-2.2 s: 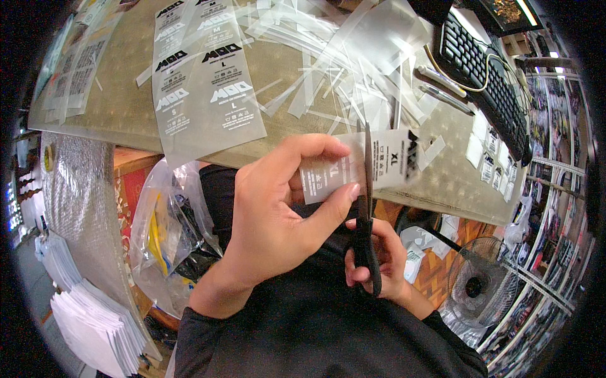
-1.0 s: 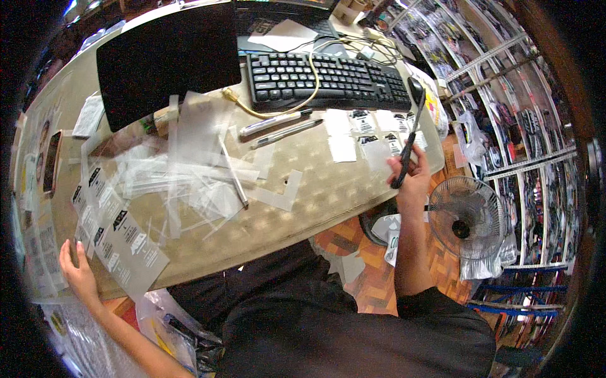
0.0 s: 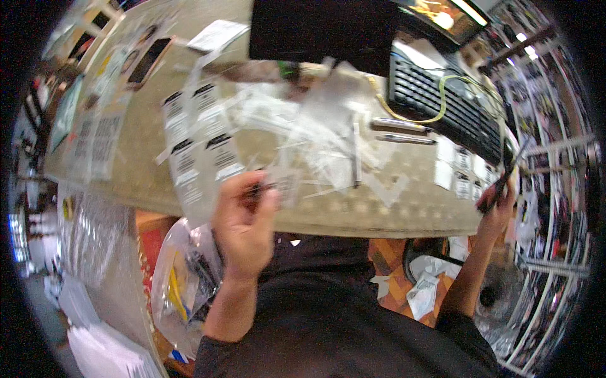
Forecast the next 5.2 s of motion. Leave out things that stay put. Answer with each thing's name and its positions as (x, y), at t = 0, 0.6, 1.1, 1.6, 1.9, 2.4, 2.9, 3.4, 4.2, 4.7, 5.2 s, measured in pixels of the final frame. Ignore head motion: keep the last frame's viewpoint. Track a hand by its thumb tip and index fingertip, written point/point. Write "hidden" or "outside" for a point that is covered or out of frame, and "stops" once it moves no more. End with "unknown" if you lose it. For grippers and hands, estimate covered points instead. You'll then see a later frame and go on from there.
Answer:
black-handled scissors: (505, 177) (342, 242) (343, 237) (345, 233) (341, 219) (381, 171) (512, 179) (510, 175) (504, 179) (385, 178) (352, 237)
black-printed XL label: (279, 188) (302, 196) (307, 198) (309, 196) (305, 186) (344, 200) (495, 191) (491, 172) hidden hidden hidden
translucent label sheet with XS and S prints: (197, 151) (197, 151) (197, 151) (197, 151) (197, 151) (197, 151) (197, 151) (197, 151) (197, 151) (180, 156) (235, 145)
left hand: (272, 196)/(256, 174) (307, 211)/(283, 188) (310, 216)/(288, 191) (313, 213)/(290, 188) (311, 197)/(284, 164) (342, 212)/(334, 159) (361, 376)/(377, 372) outside (265, 259)/(265, 233) (196, 222)/(196, 195) (251, 215)/(256, 191)
right hand: (492, 188)/(505, 175) (344, 292)/(333, 242) (337, 292)/(332, 242) (331, 287)/(333, 242) (327, 264)/(333, 231) (364, 202)/(380, 173) (501, 181)/(509, 181) (499, 178)/(508, 180) (504, 188)/(500, 174) (378, 208)/(380, 186) (349, 284)/(348, 248)

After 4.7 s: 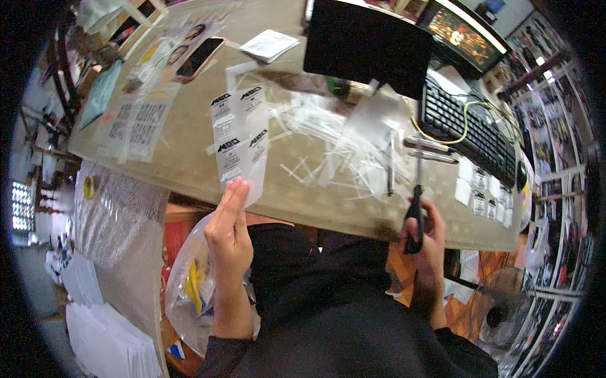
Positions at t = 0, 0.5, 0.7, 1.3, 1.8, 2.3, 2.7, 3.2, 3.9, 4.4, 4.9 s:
black-handled scissors: (418, 191) (384, 241) (361, 265) (343, 258) (343, 256) (341, 256) (341, 243) (348, 241) (345, 248) (341, 246) (340, 234)
translucent label sheet with XS and S prints: (237, 146) (290, 145) (293, 144) (311, 153) (314, 156) (314, 158) (318, 162) (317, 162) (312, 175) (315, 178) (315, 180)
left hand: (244, 210)/(249, 185) (298, 210)/(306, 189) (296, 212)/(304, 197) (316, 223)/(319, 219) (324, 229)/(323, 224) (324, 230)/(323, 226) (327, 236)/(328, 231) (324, 241)/(322, 224) (317, 217)/(304, 177) (315, 223)/(304, 180) (316, 227)/(304, 182)
right hand: (410, 216)/(412, 198) (378, 283)/(379, 251) (371, 298)/(356, 270) (350, 288)/(340, 263) (344, 289)/(340, 263) (335, 293)/(338, 264) (335, 278)/(339, 252) (339, 274)/(341, 248) (339, 288)/(338, 253) (336, 286)/(336, 256) (336, 271)/(335, 245)

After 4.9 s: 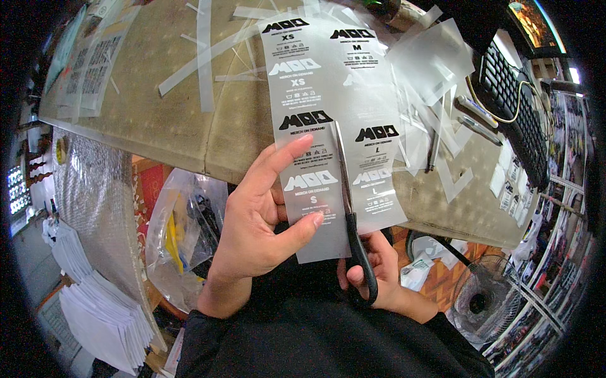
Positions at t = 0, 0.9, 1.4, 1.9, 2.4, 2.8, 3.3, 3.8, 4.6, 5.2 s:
black-handled scissors: (350, 215) (349, 205) (353, 214) (357, 205) (365, 195) (367, 179) (364, 145) (350, 121) (464, 157) (447, 125)
translucent label sheet with XS and S prints: (324, 135) (321, 135) (309, 139) (312, 146) (318, 152) (316, 155) (312, 159) (304, 144) (327, 232) (295, 153)
translucent label strip with M and L prints: hidden hidden hidden (381, 107) (392, 112) (391, 103) (390, 91) (382, 69) stops
left hand: (319, 214)/(306, 139) (315, 218)/(295, 135) (311, 149)/(284, 75) (321, 177)/(289, 88) (329, 197)/(299, 100) unknown
right hand: (340, 272)/(341, 226) (340, 263)/(339, 223) (344, 278)/(342, 224) (343, 272)/(344, 216) (346, 267)/(348, 210) (347, 257)/(355, 193) (343, 225)/(355, 162) (336, 184)/(344, 138) (430, 216)/(443, 163) (399, 172)/(423, 126)

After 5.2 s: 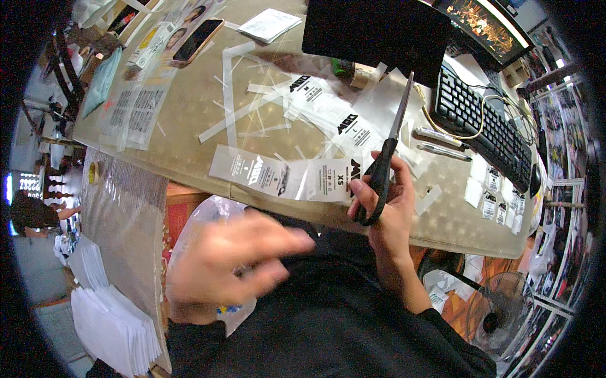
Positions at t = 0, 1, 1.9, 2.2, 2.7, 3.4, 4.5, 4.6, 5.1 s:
black-handled scissors: (388, 149) (354, 215) (350, 209) (352, 205) (353, 201) (348, 246) (337, 250) stops
translucent label sheet with XS and S prints: (289, 179) (281, 160) (281, 160) (282, 156) (280, 152) (283, 151) (287, 167) stops
left hand: (280, 271)/(307, 235) (328, 182)/(284, 134) (332, 185)/(285, 136) (332, 181)/(286, 132) (334, 176)/(290, 125) (310, 202)/(303, 174) (313, 229)/(304, 202) stops
right hand: (353, 185)/(375, 155) (355, 269)/(342, 215) (339, 267)/(339, 214) (337, 263)/(341, 211) (333, 254)/(340, 209) (357, 282)/(342, 251) (335, 292)/(334, 258) stops

